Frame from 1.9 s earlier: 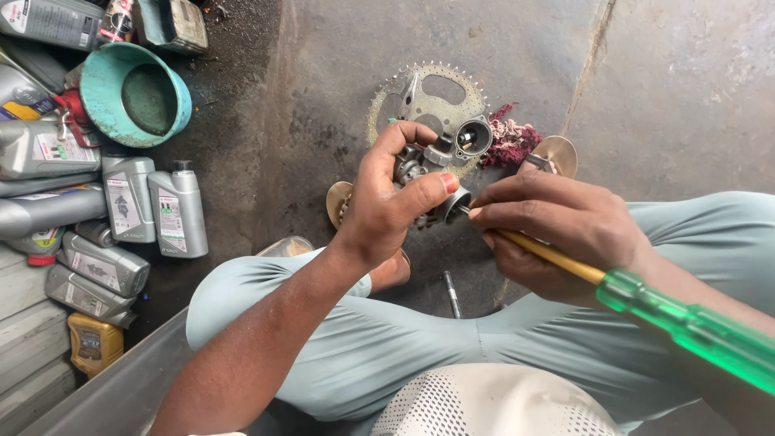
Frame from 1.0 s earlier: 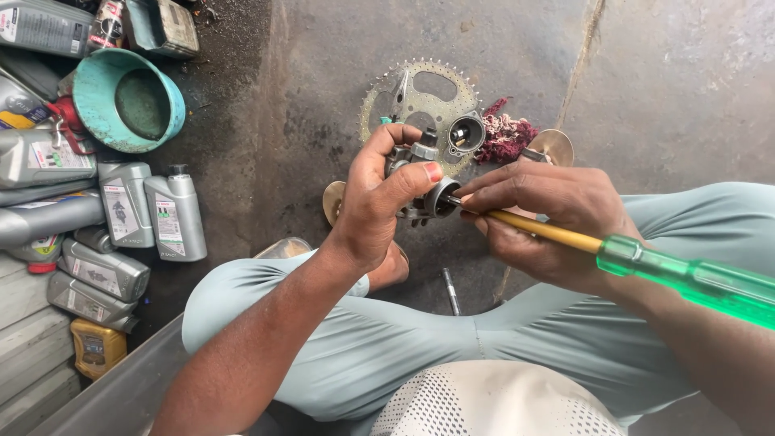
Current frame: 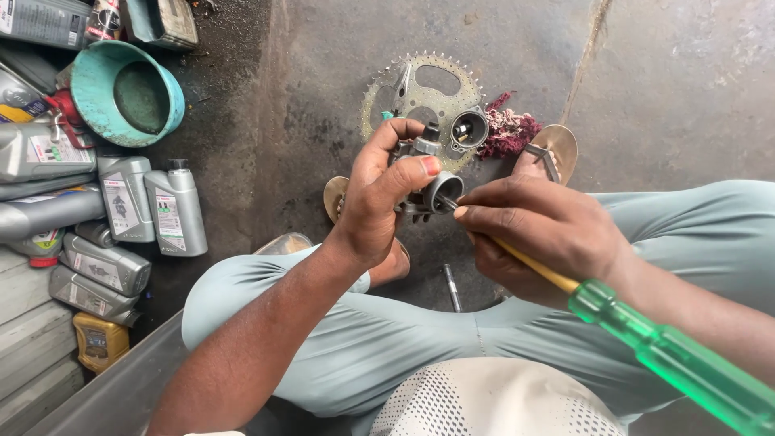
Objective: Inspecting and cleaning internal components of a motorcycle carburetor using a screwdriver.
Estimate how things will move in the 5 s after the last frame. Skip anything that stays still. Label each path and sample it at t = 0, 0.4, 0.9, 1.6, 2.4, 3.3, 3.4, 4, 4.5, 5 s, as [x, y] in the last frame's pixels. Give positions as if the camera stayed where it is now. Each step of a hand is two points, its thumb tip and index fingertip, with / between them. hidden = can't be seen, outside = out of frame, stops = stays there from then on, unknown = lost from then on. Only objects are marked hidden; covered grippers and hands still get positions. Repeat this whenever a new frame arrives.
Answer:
metal carburetor body: [424, 177] [417, 176] [428, 185] [418, 175] [433, 190] [424, 174] [423, 176] [425, 183] [404, 165] [413, 185]
green-handled screwdriver with yellow shaft: [585, 296] [532, 329] [652, 233] [531, 332] [627, 268] [555, 307] [614, 279] [604, 293] [552, 305] [622, 316]
left hand: [423, 166]/[429, 135] [411, 159]/[412, 133] [422, 167]/[435, 136] [412, 158]/[414, 132] [426, 175]/[437, 141] [424, 162]/[420, 135] [415, 158]/[424, 130] [416, 169]/[429, 133] [378, 142]/[399, 118] [395, 169]/[410, 127]
right hand: [473, 231]/[462, 215] [458, 257]/[444, 220] [534, 214]/[531, 200] [458, 260]/[447, 224] [498, 231]/[493, 217] [469, 236]/[453, 219] [493, 232]/[493, 223] [487, 233]/[480, 216] [471, 249]/[471, 226] [502, 257]/[517, 240]

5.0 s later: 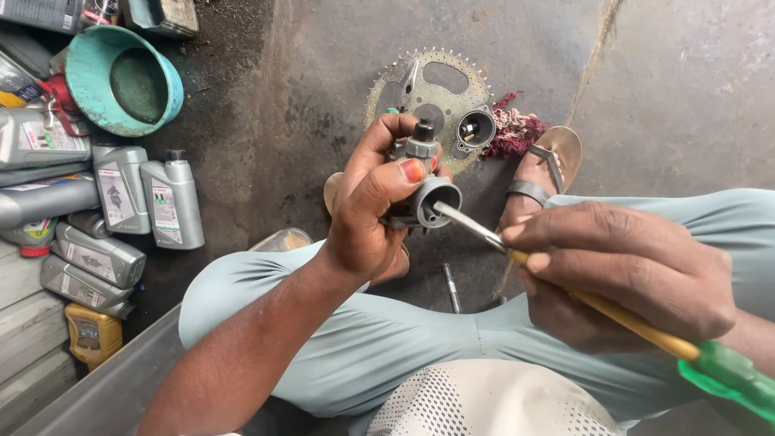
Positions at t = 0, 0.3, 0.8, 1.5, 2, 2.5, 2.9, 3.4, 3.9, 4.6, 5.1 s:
metal carburetor body: [424, 184] [439, 199] [420, 169] [437, 197] [427, 186] [443, 200] [445, 198] [434, 188] [440, 195] [434, 190] [434, 197]
green-handled screwdriver with yellow shaft: [642, 329] [640, 318] [495, 327] [631, 323] [544, 343] [643, 318] [620, 320] [544, 338] [658, 269] [546, 340] [671, 276]
left hand: [406, 168]/[421, 124] [432, 191]/[442, 144] [400, 148]/[414, 131] [425, 187]/[435, 139] [410, 166]/[415, 138] [432, 182]/[441, 146] [440, 183]/[443, 147] [421, 166]/[423, 144] [425, 175]/[439, 142] [413, 172]/[422, 143] [415, 178]/[432, 143]
right hand: [516, 263]/[534, 247] [501, 258]/[527, 238] [465, 284]/[454, 260] [498, 254]/[509, 242] [475, 274]/[463, 245] [505, 262]/[522, 244] [497, 259]/[494, 242] [474, 274]/[469, 243] [524, 232]/[536, 217] [478, 269]/[471, 241] [563, 240]/[564, 222]

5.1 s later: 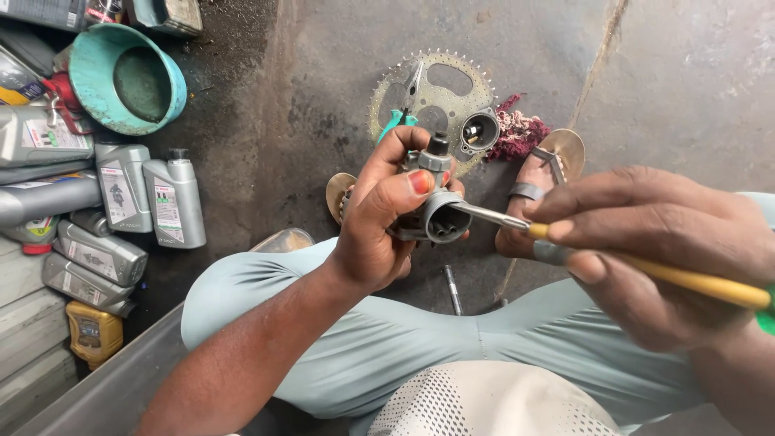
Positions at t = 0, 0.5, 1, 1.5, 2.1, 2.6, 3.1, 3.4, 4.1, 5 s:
metal carburetor body: [437, 197] [423, 205] [392, 202] [382, 215] [385, 214] [406, 220] [414, 222] [413, 234] [399, 187] [404, 250]
green-handled screwdriver with yellow shaft: [672, 275] [698, 209] [710, 219] [676, 221] [661, 216] [654, 198] [655, 185] [671, 193] [712, 201] [733, 194]
left hand: [419, 178]/[435, 144] [389, 188]/[433, 152] [353, 187]/[412, 151] [341, 201]/[404, 158] [348, 200]/[406, 160] [375, 217]/[424, 153] [382, 217]/[436, 157] [383, 236]/[438, 170] [362, 194]/[414, 141] [384, 299]/[446, 205]
right hand: [566, 239]/[566, 222] [759, 242]/[603, 167] [614, 193]/[619, 138] [574, 220]/[570, 217] [562, 209]/[556, 205] [561, 201]/[548, 199] [573, 184]/[523, 211] [573, 203]/[530, 210] [589, 201]/[574, 158] [621, 200]/[648, 179]

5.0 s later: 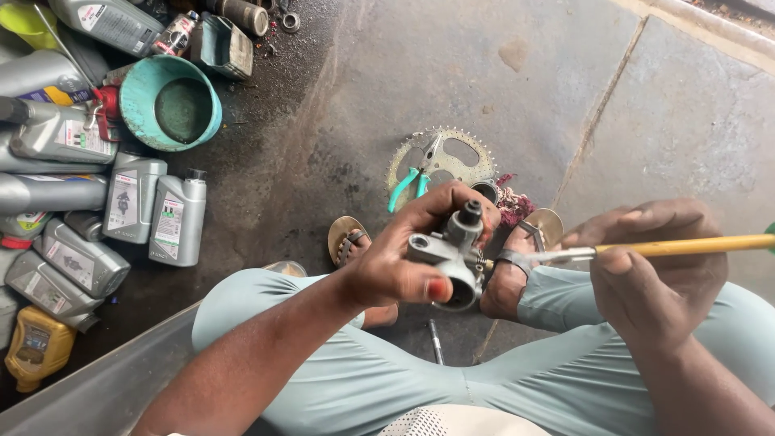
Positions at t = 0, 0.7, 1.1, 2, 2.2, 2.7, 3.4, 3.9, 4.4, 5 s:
metal carburetor body: [453, 257] [461, 278] [461, 281] [461, 277] [461, 276] [457, 273] [463, 269] [460, 263] [459, 261] [465, 268]
green-handled screwdriver with yellow shaft: [690, 246] [669, 244] [670, 249] [668, 246] [660, 238] [659, 235] [652, 221] [654, 223] [655, 228] [657, 235]
left hand: [444, 287]/[483, 230] [456, 321]/[485, 251] [453, 319]/[491, 255] [453, 313]/[488, 255] [453, 315]/[487, 251] [450, 307]/[485, 250] [468, 305]/[498, 245] [467, 296]/[488, 244] [458, 290]/[488, 240] [471, 301]/[489, 251]
right hand: [612, 244]/[631, 232] [571, 255]/[593, 248] [569, 258]/[592, 256] [570, 257]/[592, 250] [566, 259]/[584, 251] [567, 264]/[582, 244] [566, 253]/[578, 224] [574, 248]/[590, 223] [569, 251]/[596, 240] [554, 271]/[551, 251]

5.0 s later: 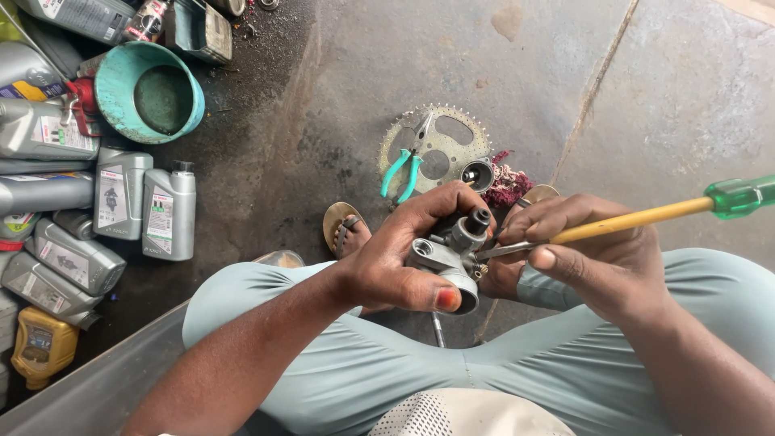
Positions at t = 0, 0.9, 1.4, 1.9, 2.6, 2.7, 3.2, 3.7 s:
metal carburetor body: [452, 260] [450, 258] [451, 255] [451, 249] [439, 199] [445, 202] [435, 193] [426, 184]
green-handled screwdriver with yellow shaft: [651, 216] [640, 207] [642, 218] [641, 222] [661, 289] [652, 312] [648, 348] [421, 288]
left hand: [458, 297]/[478, 240] [449, 295]/[476, 237] [452, 289]/[475, 234] [461, 280]/[480, 223] [442, 198]/[454, 176] [451, 214]/[458, 176] [430, 176]/[440, 174] [418, 165]/[427, 171]
right hand: [546, 257]/[542, 237] [532, 248]/[528, 235] [524, 250]/[526, 239] [522, 251]/[521, 241] [567, 249]/[552, 241] [557, 261]/[535, 242] [521, 246]/[481, 221] [442, 333]/[445, 328]

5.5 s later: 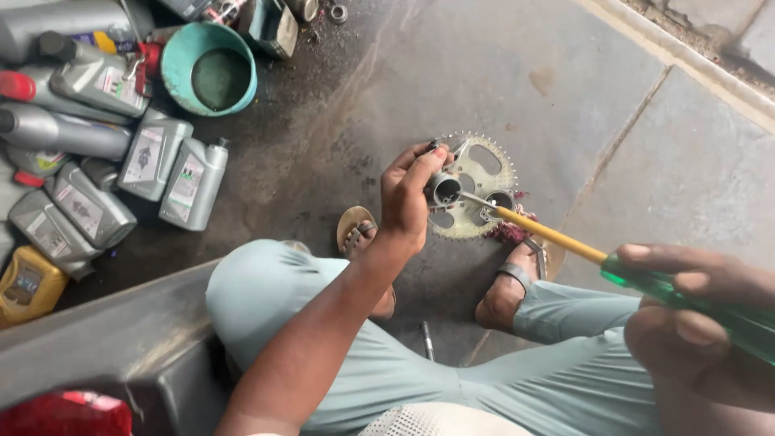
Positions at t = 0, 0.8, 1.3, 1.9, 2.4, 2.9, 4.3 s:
metal carburetor body: [442, 184] [450, 184] [442, 180] [431, 174] [447, 185] [440, 183] [429, 170]
green-handled screwdriver with yellow shaft: [605, 260] [542, 235] [522, 247] [507, 256] [546, 268] [497, 278] [480, 275]
left hand: [435, 156]/[446, 153] [442, 154]/[452, 154] [434, 149]/[444, 150] [418, 144]/[429, 141] [445, 152]/[455, 148] [431, 148]/[443, 144] [419, 143]/[432, 142]
right hand: [728, 294]/[701, 268] [559, 293]/[595, 268] [539, 310]/[593, 278] [509, 324]/[553, 309] [526, 291]/[526, 245] [479, 282]/[477, 247] [469, 291]/[470, 260]

